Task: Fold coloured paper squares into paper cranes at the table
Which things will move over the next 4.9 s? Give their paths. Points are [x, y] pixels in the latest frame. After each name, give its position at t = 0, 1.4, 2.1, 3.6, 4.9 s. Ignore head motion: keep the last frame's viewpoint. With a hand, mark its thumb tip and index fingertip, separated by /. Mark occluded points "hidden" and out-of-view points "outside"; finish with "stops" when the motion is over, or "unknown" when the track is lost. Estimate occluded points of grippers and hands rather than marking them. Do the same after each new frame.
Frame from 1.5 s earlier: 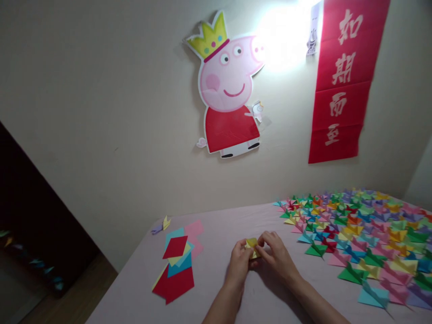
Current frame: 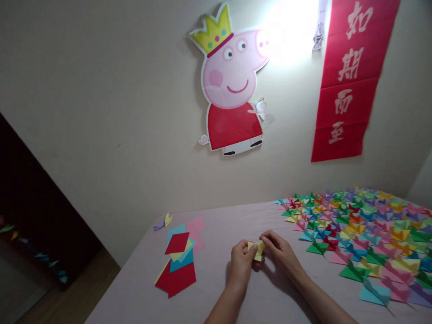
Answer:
yellow folded origami paper: [257, 250] [255, 248] [258, 245] [261, 265] [258, 265]
left hand: [258, 243]/[257, 250] [263, 246]/[260, 249] [258, 242]/[256, 245] [254, 261]/[259, 264] [251, 252]/[254, 257]
right hand: [261, 239]/[262, 244] [259, 242]/[264, 250] [264, 232]/[265, 246] [266, 259]/[264, 265] [262, 256]/[261, 258]

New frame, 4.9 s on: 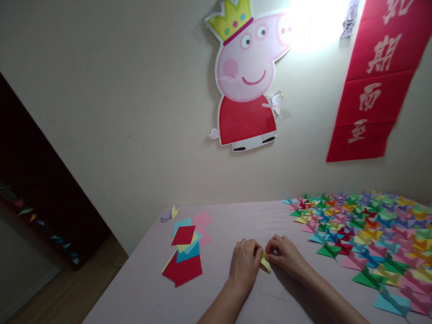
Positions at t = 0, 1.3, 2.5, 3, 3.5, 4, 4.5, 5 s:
yellow folded origami paper: [265, 262] [264, 247] [264, 245] [262, 251] [261, 254] stops
left hand: [258, 249]/[261, 255] [269, 250]/[269, 251] [262, 240]/[264, 252] [260, 247]/[262, 252] [259, 252]/[262, 251] [258, 265]/[264, 251] [249, 276]/[253, 257] [265, 257]/[263, 254]
right hand: [269, 254]/[267, 256] [264, 244]/[262, 249] [270, 237]/[273, 248] [266, 244]/[263, 242] [268, 249]/[267, 248] [271, 249]/[267, 244] stops

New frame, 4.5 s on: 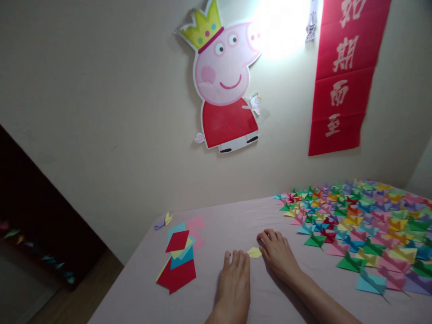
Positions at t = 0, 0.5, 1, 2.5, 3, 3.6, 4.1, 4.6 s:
yellow folded origami paper: [254, 253] [256, 253] [257, 252] [251, 242] [252, 247] stops
left hand: [243, 275]/[246, 257] [256, 255]/[255, 252] [253, 253]/[255, 254] [251, 245]/[252, 248] stops
right hand: [264, 246]/[258, 241] [264, 246]/[258, 243] [264, 248]/[260, 252] [254, 242]/[255, 246] stops

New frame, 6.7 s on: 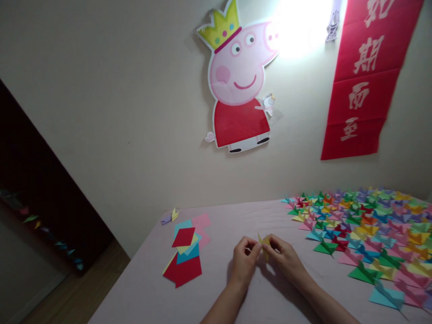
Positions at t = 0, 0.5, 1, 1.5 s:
left hand: [262, 243]/[260, 249] [259, 246]/[258, 251] [260, 246]/[259, 250] [266, 249]/[265, 261]

